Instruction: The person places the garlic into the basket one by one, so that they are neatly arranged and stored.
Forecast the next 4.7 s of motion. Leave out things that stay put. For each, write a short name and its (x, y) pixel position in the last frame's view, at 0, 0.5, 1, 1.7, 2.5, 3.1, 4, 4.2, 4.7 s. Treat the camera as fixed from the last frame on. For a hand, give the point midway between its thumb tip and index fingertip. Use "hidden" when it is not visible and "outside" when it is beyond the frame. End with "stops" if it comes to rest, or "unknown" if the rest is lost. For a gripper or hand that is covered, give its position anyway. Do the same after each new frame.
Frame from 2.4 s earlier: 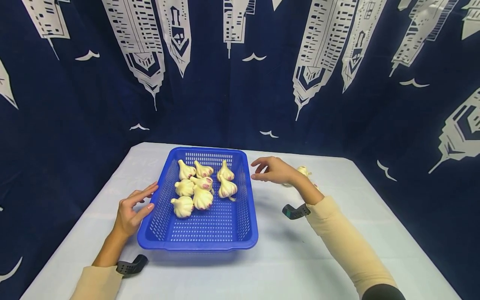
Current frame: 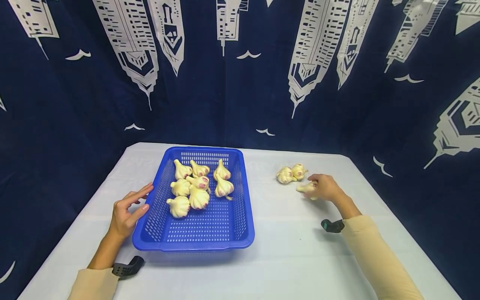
white garlic bulb: (311, 191) (313, 188) (308, 179) (292, 174) (277, 171) (263, 170) (247, 169) (242, 169) (223, 172)
right hand: (312, 187) (314, 188) (308, 177) (292, 173) (276, 171) (263, 171) (249, 171) (244, 170) (226, 173)

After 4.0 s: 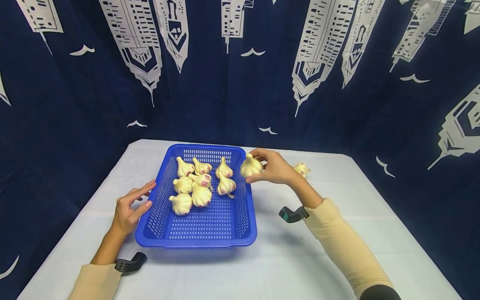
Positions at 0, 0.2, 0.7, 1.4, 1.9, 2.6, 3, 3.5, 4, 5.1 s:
white garlic bulb: (251, 167) (246, 167) (228, 170) (211, 176) (219, 185) (220, 195) (220, 198) (220, 198) (225, 202) (226, 201)
right hand: (252, 169) (247, 168) (229, 171) (217, 181) (226, 190) (226, 197) (226, 197) (225, 196) (226, 196) (230, 182)

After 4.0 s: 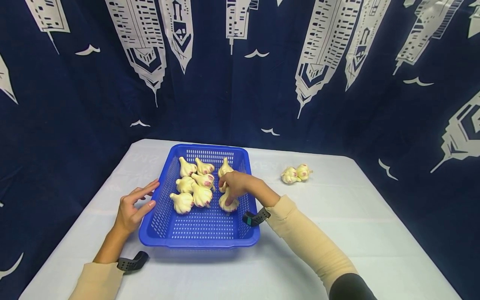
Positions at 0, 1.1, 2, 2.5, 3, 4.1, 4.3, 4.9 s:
right hand: (229, 197) (233, 182) (263, 170) (282, 166) (296, 169) (294, 175) stops

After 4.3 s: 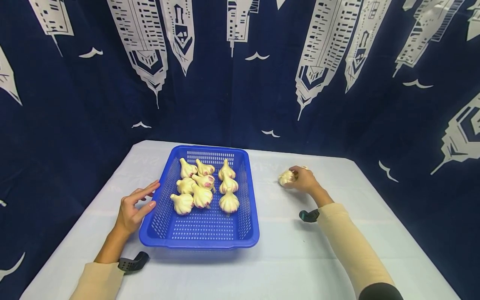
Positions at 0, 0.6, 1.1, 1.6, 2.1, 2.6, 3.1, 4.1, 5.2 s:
white garlic bulb: (287, 178) (287, 179) (282, 175) (275, 171) (266, 168) (256, 166) (247, 167) (227, 170) (192, 194)
right hand: (293, 177) (291, 178) (283, 174) (276, 170) (267, 168) (258, 168) (248, 170) (229, 173) (198, 195)

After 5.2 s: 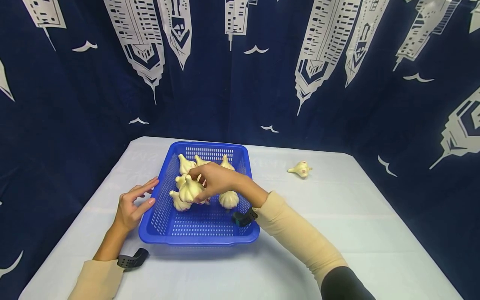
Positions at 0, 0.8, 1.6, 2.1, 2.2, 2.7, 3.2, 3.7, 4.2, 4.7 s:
white garlic bulb: (191, 191) (183, 215) (178, 219) stops
right hand: (197, 192) (191, 215) (189, 217) (187, 216) (187, 215) (194, 203) (218, 187) (235, 180) (250, 171) (268, 168)

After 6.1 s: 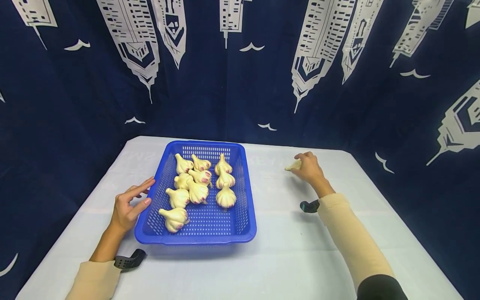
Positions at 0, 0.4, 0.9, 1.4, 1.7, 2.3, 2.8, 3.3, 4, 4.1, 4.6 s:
white garlic bulb: (297, 166) (297, 167) (297, 168) (297, 169) (296, 168) (291, 162) (286, 161) (279, 156) (262, 154) (260, 154) (249, 156)
right hand: (300, 163) (300, 164) (305, 168) (305, 169) (302, 168) (296, 162) (289, 161) (282, 157) (266, 156) (264, 156) (253, 159)

